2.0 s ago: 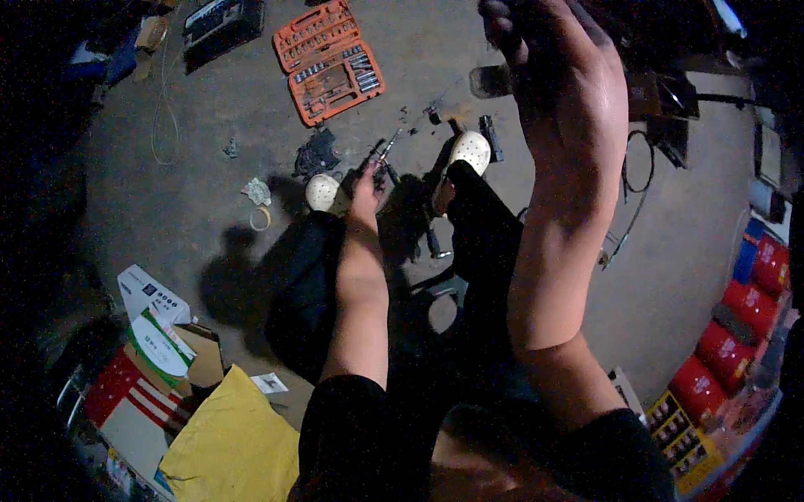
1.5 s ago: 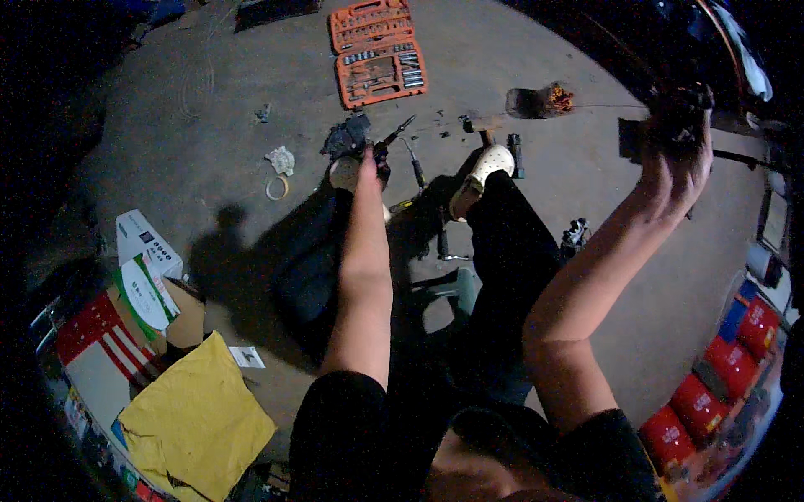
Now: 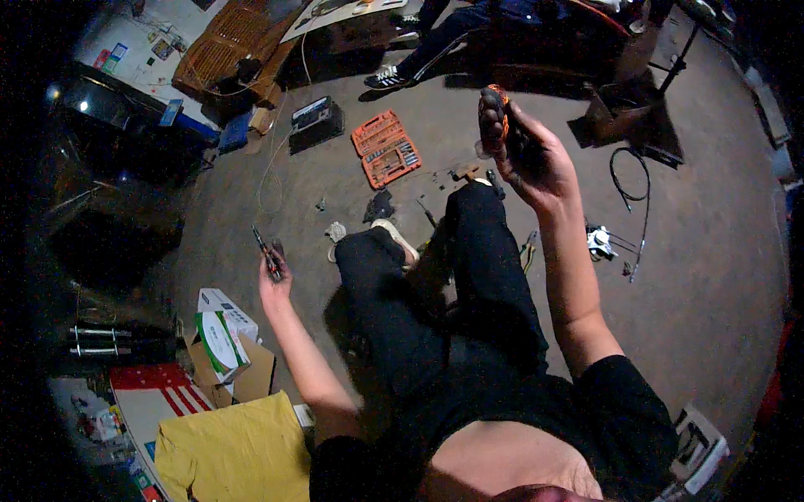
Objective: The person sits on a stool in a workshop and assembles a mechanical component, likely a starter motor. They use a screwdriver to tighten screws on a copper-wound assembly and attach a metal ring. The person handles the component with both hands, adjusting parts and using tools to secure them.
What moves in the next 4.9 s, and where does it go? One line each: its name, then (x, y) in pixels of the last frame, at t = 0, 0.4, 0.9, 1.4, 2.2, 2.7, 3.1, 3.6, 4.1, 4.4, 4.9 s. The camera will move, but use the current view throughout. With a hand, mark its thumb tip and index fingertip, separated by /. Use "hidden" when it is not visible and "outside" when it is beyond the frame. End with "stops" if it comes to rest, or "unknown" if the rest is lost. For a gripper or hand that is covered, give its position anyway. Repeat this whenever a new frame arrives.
motor armature with worm shaft: (269, 257) (241, 222) (230, 278) (313, 290) (356, 216) (364, 213) (378, 196) (277, 195) (370, 235) (377, 240) (373, 222)
coil of copper wire: (501, 113) (451, 309) (473, 150) (494, 143) (393, 270) (399, 262) (433, 254) (448, 247) (500, 166) (492, 175) (470, 212)
left hand: (263, 255)/(268, 248) (231, 216)/(237, 212) (219, 279)/(226, 261) (306, 292)/(312, 282) (362, 227)/(374, 222) (373, 221)/(378, 219) (379, 203)/(391, 204) (270, 199)/(281, 189) (370, 248)/(375, 238) (372, 241)/(377, 234) (369, 225)/(376, 224)
right hand: (523, 105)/(495, 98) (447, 324)/(454, 317) (481, 152)/(463, 142) (506, 141)/(489, 130) (394, 278)/(395, 271) (403, 272)/(401, 266) (439, 260)/(426, 270) (445, 264)/(456, 261) (515, 152)/(502, 147) (507, 165)/(497, 159) (485, 221)/(472, 221)

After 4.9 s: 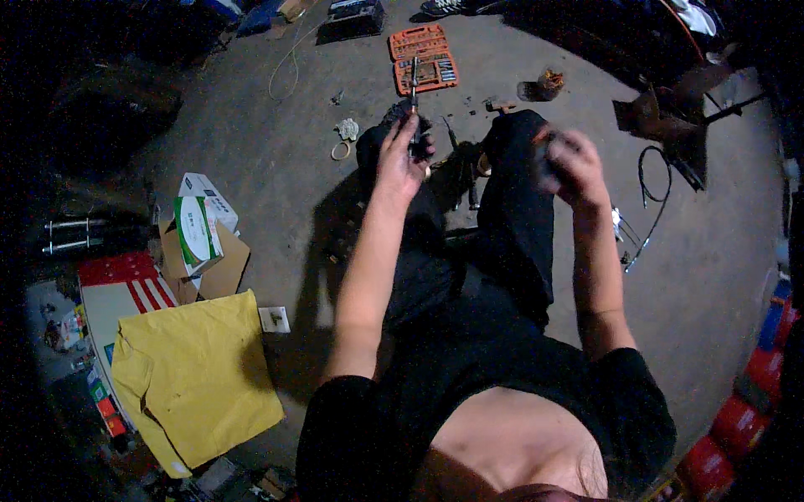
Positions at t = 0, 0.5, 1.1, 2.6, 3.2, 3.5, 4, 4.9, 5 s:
motor armature with worm shaft: (415, 117) (459, 124) (461, 129) (451, 125) (454, 123) (453, 121) (463, 128) (446, 122) (435, 115)
coil of copper wire: (543, 136) (538, 79) (559, 114) (498, 144) (501, 139) (500, 134) (503, 146) (484, 129) (480, 127)
left hand: (410, 120)/(416, 121) (454, 136)/(462, 126) (439, 138)/(470, 140) (477, 156)/(457, 132) (481, 149)/(461, 126) (482, 147)/(460, 124) (490, 156)/(471, 130) (474, 139)/(454, 122) (468, 139)/(448, 119)
right hand: (557, 149)/(540, 146) (539, 83)/(525, 66) (574, 130)/(559, 118) (515, 148)/(496, 136) (508, 151)/(495, 146) (510, 146)/(493, 139) (521, 150)/(498, 155) (494, 138)/(492, 137) (491, 141)/(492, 139)

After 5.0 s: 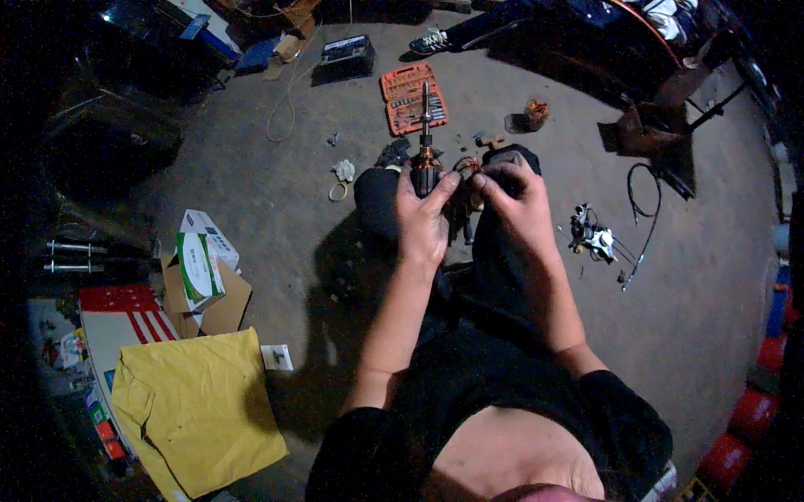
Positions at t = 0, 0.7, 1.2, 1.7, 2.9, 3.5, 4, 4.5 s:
motor armature with worm shaft: (426, 157) (415, 153) (377, 108) (366, 100) (373, 68) (383, 56) (385, 57) (378, 59)
coil of copper wire: (467, 166) (439, 184) (400, 119) (380, 116) (388, 73) (407, 67) (412, 70) hidden
bent screwdriver with black handle: hidden (444, 169) (444, 169) (444, 182) (428, 88) stops
left hand: (457, 177)/(438, 159) (416, 167)/(419, 156) (372, 102)/(381, 102) (360, 103)/(369, 104) (364, 70)/(374, 70) (387, 58)/(393, 62) (391, 61)/(399, 67) (387, 61)/(390, 67)
right hand: (478, 179)/(479, 176) (447, 181)/(438, 190) (448, 209)/(449, 214) (445, 196)/(458, 191) (424, 87)/(425, 86) (420, 83)/(419, 84) (420, 84)/(417, 89) (418, 83)/(423, 85)

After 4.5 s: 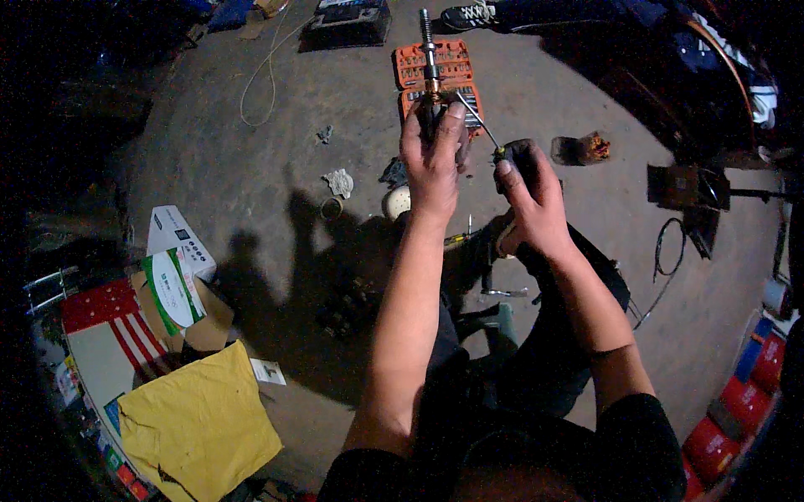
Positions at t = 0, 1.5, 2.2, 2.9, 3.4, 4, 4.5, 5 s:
motor armature with worm shaft: (432, 94) (467, 100) (468, 99) (465, 86) (455, 83) (454, 87) (452, 95) (444, 82)
bent screwdriver with black handle: (499, 149) (541, 116) (533, 140) (517, 148) (507, 153) (517, 146) (508, 153) (499, 145)
left hand: (454, 108)/(454, 117) (477, 111)/(480, 116) (484, 106)/(483, 120) (473, 101)/(482, 113) (465, 96)/(474, 109) (467, 95)/(475, 109) (421, 95)/(474, 106) (439, 92)/(456, 97)
right hand: (502, 163)/(506, 161) (543, 127)/(534, 136) (544, 141)/(532, 159) (525, 160)/(515, 160) (510, 166)/(504, 173) (519, 161)/(526, 152) (525, 159)/(510, 176) (506, 160)/(507, 156)

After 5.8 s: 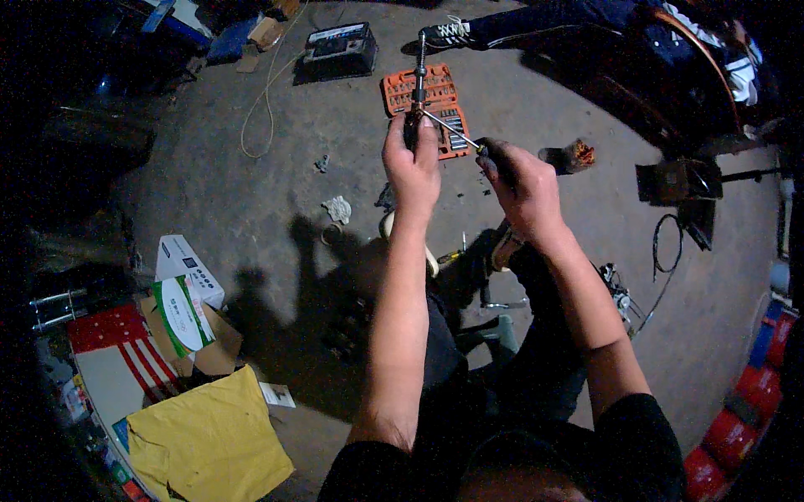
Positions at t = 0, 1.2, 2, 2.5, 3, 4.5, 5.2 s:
motor armature with worm shaft: (418, 110) (467, 120) (443, 124) (406, 126) (372, 126) hidden (462, 215)
coil of copper wire: hidden hidden (482, 160) (451, 147) (419, 134) (557, 125) (542, 104)
bent screwdriver with black handle: (480, 149) (502, 115) (514, 115) (509, 119) (469, 197) stops
left hand: (425, 120)/(429, 121) (467, 138)/(460, 117) (437, 131)/(455, 121) (392, 122)/(419, 115) (358, 124)/(377, 127) (428, 187)/(430, 188) (493, 149)/(491, 136)
right hand: (486, 162)/(488, 146) (484, 132)/(489, 134) (501, 134)/(497, 138) (503, 127)/(498, 136) (460, 189)/(472, 182) (561, 91)/(545, 107) (570, 92)/(554, 99)

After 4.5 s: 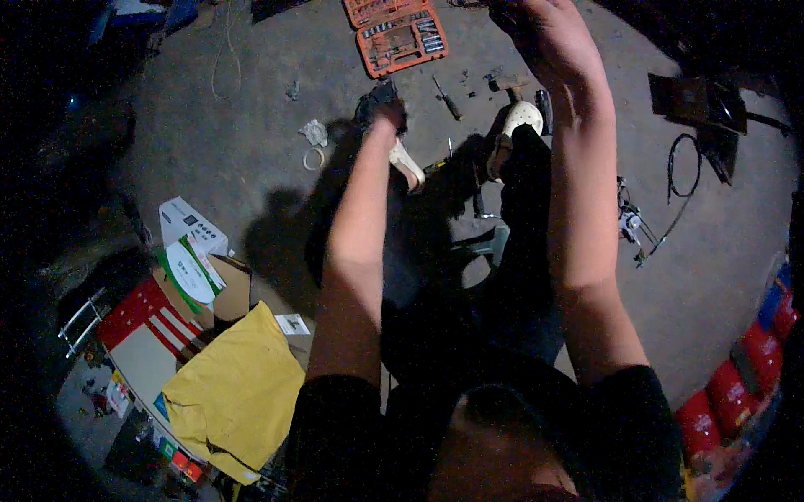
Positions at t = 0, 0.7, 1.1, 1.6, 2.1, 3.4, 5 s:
coil of copper wire: (500, 10) outside (465, 2) (455, 5) (425, 38) (408, 42) hidden
left hand: (396, 99)/(400, 99) (448, 51)/(446, 36) (412, 36)/(410, 21) (374, 23)/(390, 11) (401, 11)/(403, 3) (374, 17)/outside (359, 24)/(387, 27)
right hand: outside outside outside outside (429, 12)/(428, 27) (415, 2)/(397, 23) (389, 72)/(396, 75)

